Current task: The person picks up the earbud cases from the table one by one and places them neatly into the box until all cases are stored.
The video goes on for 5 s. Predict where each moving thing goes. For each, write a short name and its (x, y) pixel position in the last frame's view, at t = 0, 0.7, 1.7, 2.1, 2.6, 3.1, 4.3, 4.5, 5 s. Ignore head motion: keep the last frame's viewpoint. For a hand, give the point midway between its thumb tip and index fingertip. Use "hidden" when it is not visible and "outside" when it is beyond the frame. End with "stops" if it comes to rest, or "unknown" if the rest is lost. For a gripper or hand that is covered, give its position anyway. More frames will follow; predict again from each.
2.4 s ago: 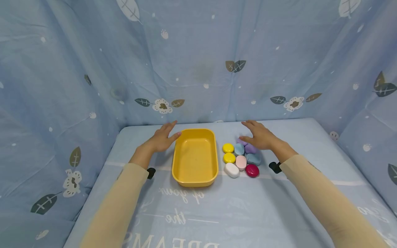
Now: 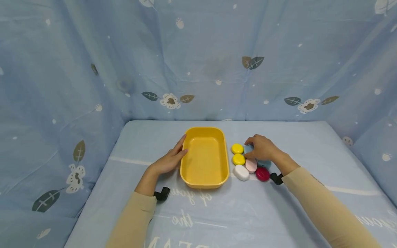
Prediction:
light blue earbud case: (248, 149) (248, 148) (245, 145) (239, 143) (232, 143) (224, 144) (216, 160) (216, 163) (216, 167)
right hand: (243, 151) (244, 150) (239, 146) (233, 145) (225, 145) (217, 146) (210, 162) (210, 164) (209, 169)

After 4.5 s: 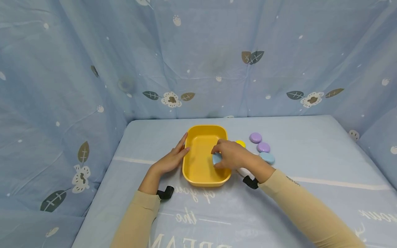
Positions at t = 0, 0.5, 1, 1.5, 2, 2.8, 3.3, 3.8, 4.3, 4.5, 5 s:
light blue earbud case: (218, 160) (218, 164) (218, 170) stops
right hand: (211, 161) (211, 166) (212, 172) (213, 174) (213, 174) (212, 164) (218, 156) (229, 152) (237, 158) (238, 164) (239, 171)

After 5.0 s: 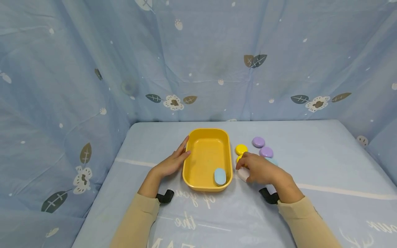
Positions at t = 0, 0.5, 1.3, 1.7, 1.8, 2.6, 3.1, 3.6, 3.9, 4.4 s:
white earbud case: (244, 174) (240, 174) (238, 173) (238, 169) (239, 168) (239, 160) (236, 155) (229, 152) (225, 151) (220, 154)
right hand: (241, 176) (235, 177) (234, 176) (235, 171) (235, 170) (235, 160) (233, 155) (225, 151) (221, 151) (216, 153)

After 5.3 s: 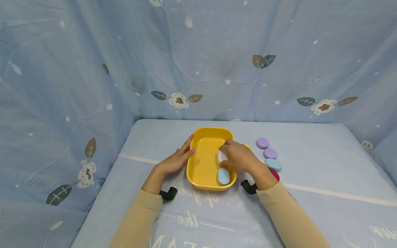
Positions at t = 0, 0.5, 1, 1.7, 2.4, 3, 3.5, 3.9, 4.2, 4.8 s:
right hand: (218, 158) (218, 159) (219, 159) (218, 158) (222, 152) (233, 148) (242, 154) (245, 160) (244, 163) (241, 164)

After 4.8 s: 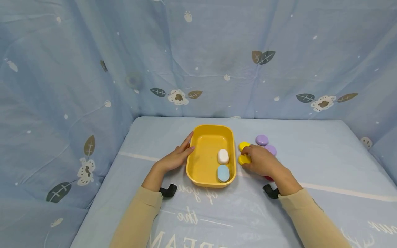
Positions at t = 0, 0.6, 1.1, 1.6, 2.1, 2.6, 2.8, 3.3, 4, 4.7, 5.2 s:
round yellow earbud case: (244, 159) (244, 154) (243, 145) (240, 140) (232, 137) (227, 136) (226, 136) (223, 136) (221, 140) stops
right hand: (241, 161) (240, 155) (239, 147) (236, 142) (228, 138) (223, 137) (221, 137) (219, 137) (217, 140) stops

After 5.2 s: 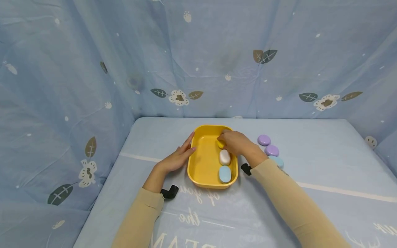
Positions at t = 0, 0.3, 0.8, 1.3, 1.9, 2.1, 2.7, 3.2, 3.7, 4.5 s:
right hand: (218, 144) (219, 144) (219, 144) (220, 143) (220, 142) (220, 143) (221, 142) (225, 140) (233, 138) (239, 141)

